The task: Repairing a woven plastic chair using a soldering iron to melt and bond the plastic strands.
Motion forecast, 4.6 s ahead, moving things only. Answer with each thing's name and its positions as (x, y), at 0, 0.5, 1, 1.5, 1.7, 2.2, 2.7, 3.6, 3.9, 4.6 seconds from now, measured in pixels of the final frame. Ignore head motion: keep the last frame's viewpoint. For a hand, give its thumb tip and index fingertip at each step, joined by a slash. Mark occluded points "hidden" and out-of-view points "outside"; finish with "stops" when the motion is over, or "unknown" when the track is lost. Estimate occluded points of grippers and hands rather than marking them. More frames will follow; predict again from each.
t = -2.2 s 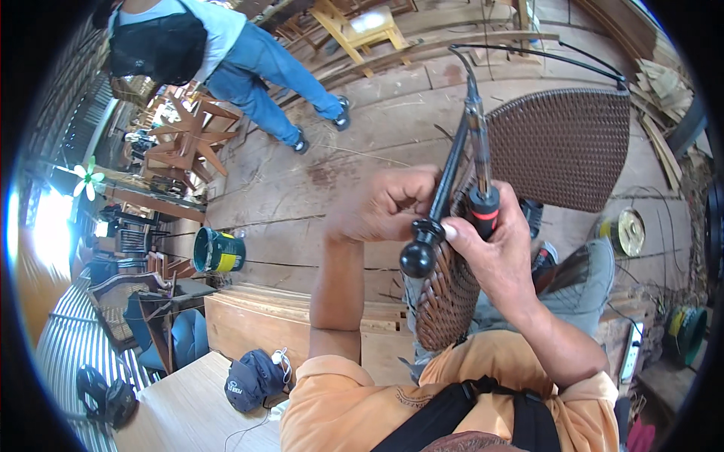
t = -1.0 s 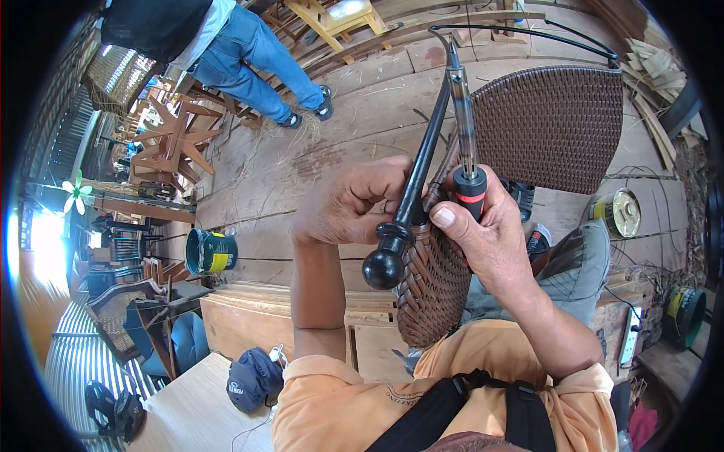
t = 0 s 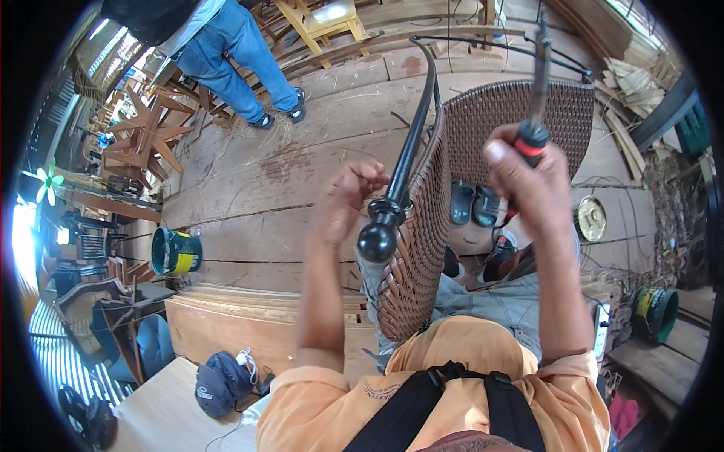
brown woven chair with black metal frame: (428, 215) (453, 185) (466, 205) (460, 254) (467, 239) (498, 229) (463, 216) (544, 231) (562, 242) (564, 247)
red and black soldering iron: (533, 133) (425, 102) (444, 83) (621, 194) (623, 203) (613, 235) (572, 261) (601, 314) (542, 325) (523, 321)
left hand: (365, 180)/(380, 184) (448, 218)/(463, 223) (460, 225)/(462, 239) (390, 233)/(397, 243) (378, 235)/(381, 242) (353, 194)/(357, 202) (333, 166)/(335, 174) (519, 274)/(537, 261) (520, 281)/(545, 262) (516, 286)/(540, 265)
right hand: (479, 147)/(485, 146) (382, 145)/(415, 125) (424, 135)/(439, 137) (572, 223)/(555, 198) (594, 219)/(577, 196) (599, 237)/(590, 234) (557, 256)/(550, 254) (589, 322)/(587, 309) (535, 333)/(531, 327) (518, 334)/(522, 324)

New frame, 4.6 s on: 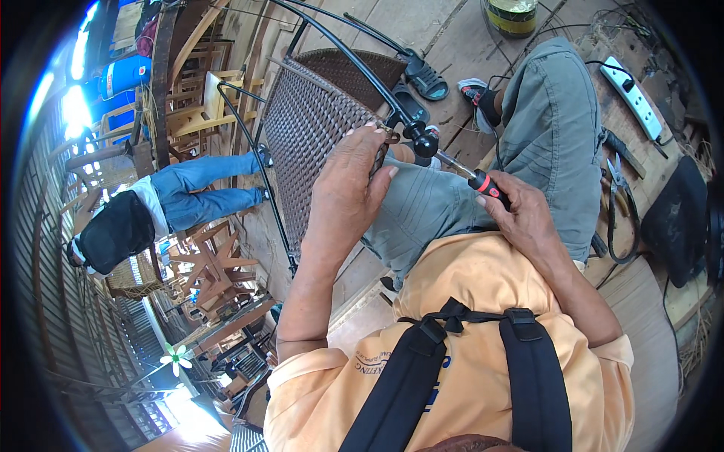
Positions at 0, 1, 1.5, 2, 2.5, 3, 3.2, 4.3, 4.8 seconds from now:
brown woven chair with black metal frame: (311, 130) (307, 136) (309, 134) (310, 133) (309, 133) (308, 135) (308, 135) (308, 133) (336, 165)
red and black soldering iron: (478, 180) (462, 171) (461, 170) (461, 169) (463, 168) (463, 169) (462, 168) (462, 169) (499, 183)
left hand: (388, 173)/(380, 134) (389, 170)/(383, 136) (387, 170)/(382, 136) (386, 169)/(383, 137) (385, 167)/(382, 137) (389, 169)/(384, 139) (388, 169)/(384, 140) (388, 168)/(384, 140) (347, 81)/(346, 94)
right hand: (481, 199)/(484, 182) (464, 190)/(467, 176) (464, 190)/(465, 178) (464, 189)/(465, 178) (467, 188)/(465, 175) (467, 189)/(466, 176) (466, 188)/(466, 176) (465, 189)/(466, 177) (494, 207)/(502, 204)

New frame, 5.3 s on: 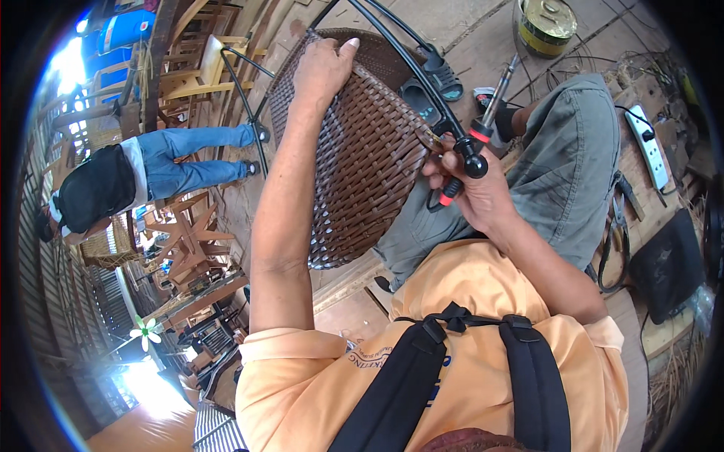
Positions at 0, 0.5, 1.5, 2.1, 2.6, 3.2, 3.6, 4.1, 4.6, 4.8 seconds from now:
brown woven chair with black metal frame: (351, 141) (363, 140) (375, 124) (375, 122) (385, 33) (398, 33) (399, 32) (400, 29) (389, 33) (386, 30)
red and black soldering iron: (481, 132) (468, 119) (471, 67) (466, 56) (533, 3) (542, 11) (544, 11) (561, 15) outside (549, 9)
left hand: (354, 41)/(336, 51) (353, 32)/(344, 46) (344, 25)/(337, 32) (351, 21)/(341, 25) (472, 91)/(466, 45) (471, 107)/(470, 59) (473, 102)/(468, 60) (475, 48)/(462, 44) (468, 73)/(459, 57) (470, 81)/(462, 61)
right hand: (448, 157)/(444, 143) (448, 133)/(442, 132) (458, 114)/(447, 120) (464, 109)/(459, 115) (482, 65)/(475, 71) (488, 72)/(468, 71) (486, 67)/(467, 73) (483, 52)/(469, 60) (529, 20)/(533, 23) (550, 23)/(550, 24)

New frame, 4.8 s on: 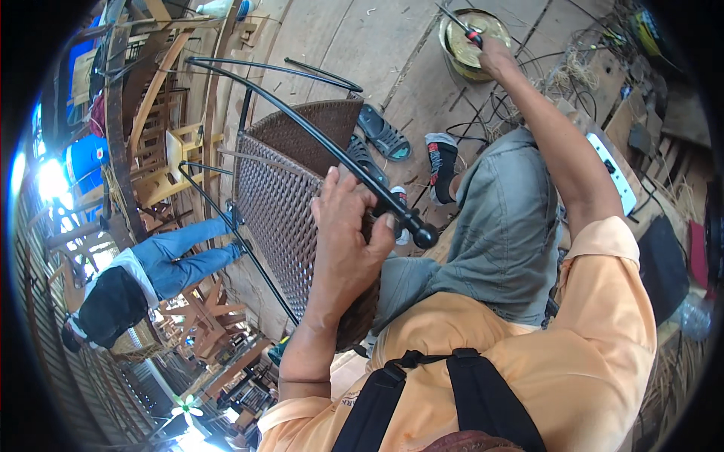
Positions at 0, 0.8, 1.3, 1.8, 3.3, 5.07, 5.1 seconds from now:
brown woven chair with black metal frame: (292, 203) (295, 211) (291, 219) (292, 215) (294, 217) (317, 246) (318, 246)
left hand: (383, 224)/(371, 204) (375, 216)/(375, 190) (374, 213)/(374, 193) (354, 206)/(369, 188) (363, 209)/(374, 196) (285, 126)/(290, 145) (285, 126)/(290, 144)
right hand: (479, 46)/(480, 45) (407, 196)/(388, 202) (371, 213)/(345, 202) (378, 204)/(346, 213) (388, 208)/(377, 223) (395, 214)/(375, 187) (396, 215)/(375, 188)

